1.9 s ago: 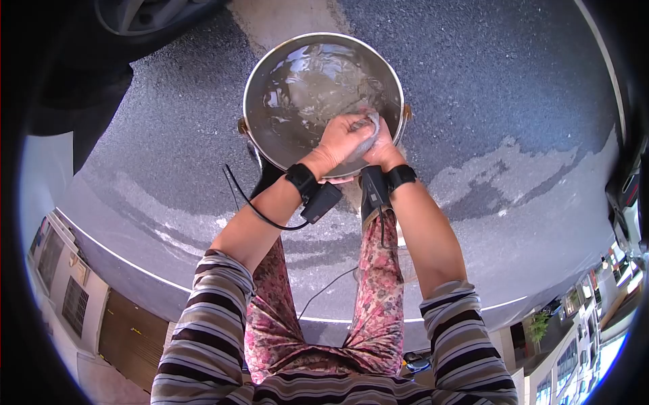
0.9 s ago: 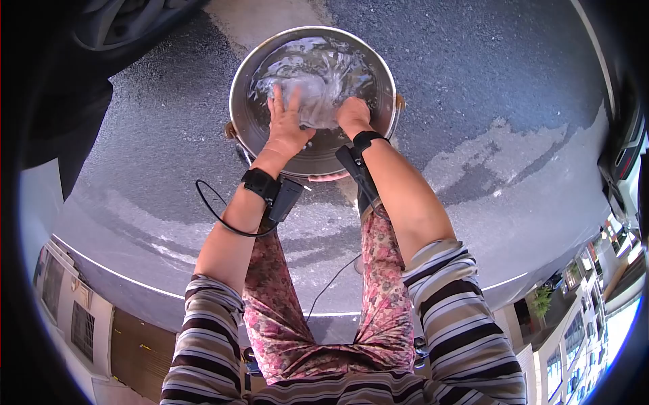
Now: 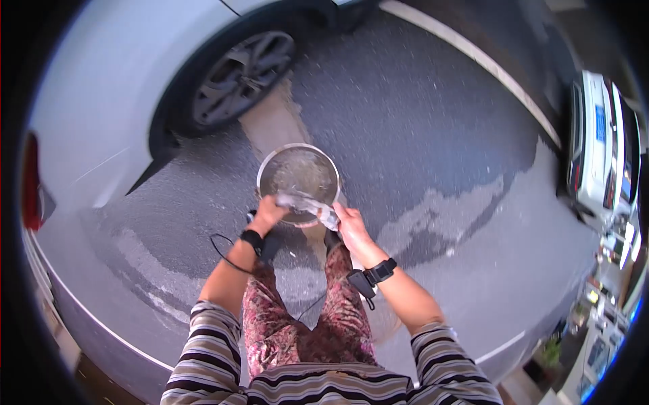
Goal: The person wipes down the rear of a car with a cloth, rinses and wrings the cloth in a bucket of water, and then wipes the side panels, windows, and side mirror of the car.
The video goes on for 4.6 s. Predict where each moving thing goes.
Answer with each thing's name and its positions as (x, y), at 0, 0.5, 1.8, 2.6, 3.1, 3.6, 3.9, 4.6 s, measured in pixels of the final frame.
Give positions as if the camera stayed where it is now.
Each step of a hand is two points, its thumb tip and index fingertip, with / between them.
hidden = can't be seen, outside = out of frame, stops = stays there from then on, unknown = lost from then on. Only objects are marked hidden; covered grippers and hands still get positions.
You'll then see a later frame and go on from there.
light gray cloth: (308, 208) (301, 255) (283, 254) (288, 305) (277, 275) (295, 335) (291, 358) (283, 293)
left hand: (287, 210)/(285, 202) (296, 295)/(301, 274) (236, 264)/(269, 255) (269, 285)/(287, 267) (262, 243)/(270, 240) (278, 336)/(264, 336) (270, 346)/(274, 356) (279, 298)/(274, 279)
right hand: (335, 204)/(324, 208) (297, 212)/(287, 220) (328, 218)/(294, 235) (274, 325)/(271, 297) (280, 324)/(259, 290) (285, 332)/(276, 318) (280, 372)/(278, 342) (284, 322)/(287, 293)

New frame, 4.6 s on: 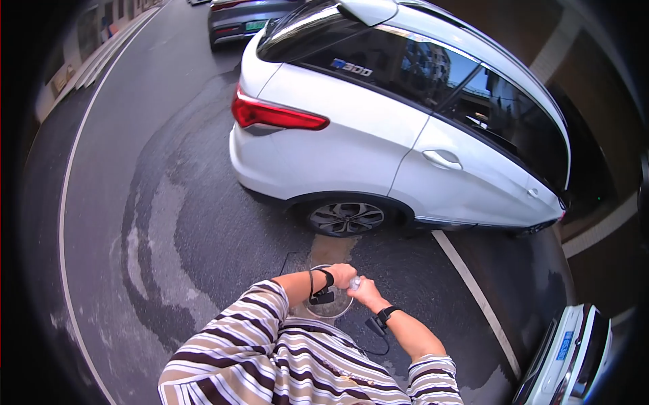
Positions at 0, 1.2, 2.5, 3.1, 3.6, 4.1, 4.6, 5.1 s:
light gray cloth: (355, 282) (356, 287) (376, 257) (355, 242) (411, 254) (466, 243) (475, 205) (492, 125)
left hand: (347, 286)/(349, 280) (348, 249)/(346, 260) (391, 240)/(392, 238) (317, 209)/(313, 219) (393, 235)/(391, 233) (455, 222)/(455, 221) (469, 183)/(464, 185) (485, 135)/(487, 107)
right hand: (348, 291)/(356, 284) (366, 276)/(362, 285) (394, 238)/(379, 238) (411, 234)/(409, 227) (435, 255)/(436, 242) (487, 237)/(482, 234) (498, 193)/(488, 200) (491, 143)/(493, 129)

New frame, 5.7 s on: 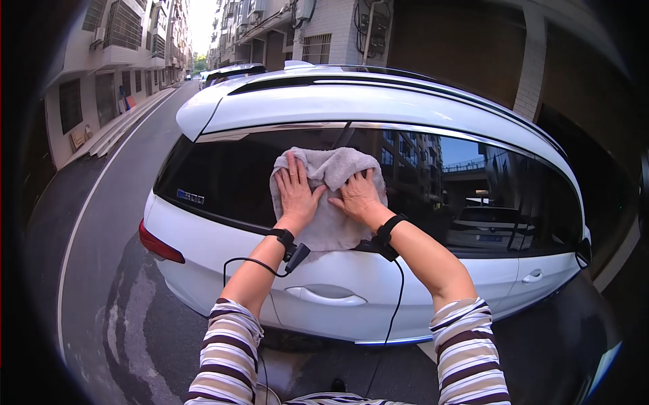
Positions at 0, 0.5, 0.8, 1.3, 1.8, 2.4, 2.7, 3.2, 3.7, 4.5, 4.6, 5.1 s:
light gray cloth: (329, 194) (415, 132) (436, 139) (379, 133) (272, 132) (208, 180) (197, 208) (192, 213) (273, 246) (436, 188) (431, 210) (429, 219)
left hand: (322, 186)/(297, 158) (415, 107)/(404, 82) (441, 119)/(430, 91) (384, 121)/(373, 84) (266, 122)/(255, 87) (199, 171)/(172, 159) (186, 202)/(166, 193) (174, 194)/(161, 192) (266, 230)/(252, 206) (441, 176)/(450, 150) (435, 208)/(448, 182) (424, 224)/(443, 193)
right hand: (330, 199)/(334, 170) (422, 117)/(432, 98) (444, 122)/(453, 99) (391, 125)/(396, 95) (271, 122)/(274, 93) (203, 177)/(199, 159) (193, 207)/(186, 191) (185, 213)/(180, 198) (268, 263)/(265, 237) (430, 192)/(443, 166) (426, 223)/(437, 195) (427, 228)/(438, 199)

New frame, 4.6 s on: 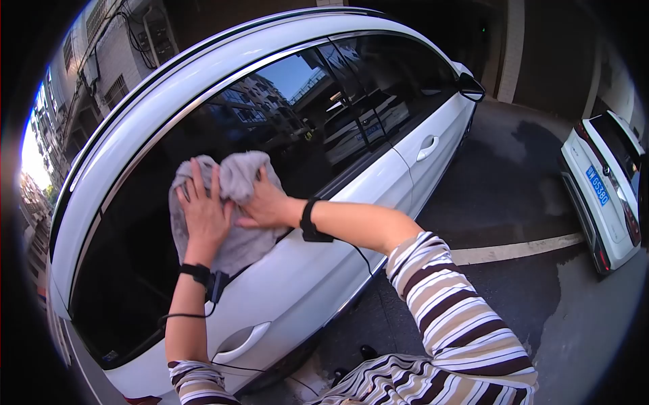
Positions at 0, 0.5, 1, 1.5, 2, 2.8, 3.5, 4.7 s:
light gray cloth: (227, 209) (235, 218) (288, 109) (303, 98) (359, 167) (372, 67) (406, 125) (441, 80)
left hand: (231, 201)/(215, 167) (236, 226)/(219, 183) (288, 99)/(277, 67) (305, 83)/(299, 55) (362, 176)/(365, 142) (373, 66)/(369, 37) (412, 131)/(411, 110) (441, 85)/(445, 74)
right hand: (238, 223)/(222, 185) (245, 224)/(229, 186) (290, 102)/(285, 74) (307, 90)/(306, 70) (361, 166)/(364, 141) (369, 62)/(369, 43) (402, 131)/(403, 123) (438, 78)/(442, 81)

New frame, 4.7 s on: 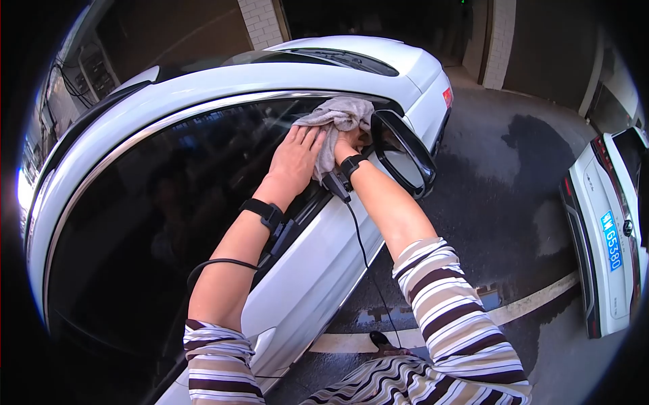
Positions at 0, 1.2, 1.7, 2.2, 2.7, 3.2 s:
light gray cloth: (335, 130) (451, 210) (428, 161) (382, 94) (342, 86) (196, 127)
left hand: (313, 164)/(323, 131) (383, 267)/(392, 255) (419, 176)/(413, 157) (378, 197)/(368, 168) (357, 218)/(352, 187) (328, 244)/(323, 214)
right hand: (338, 115)/(355, 115) (449, 186)/(452, 160) (419, 125)/(406, 130) (374, 90)/(374, 82) (331, 90)/(317, 72) (171, 128)/(154, 99)

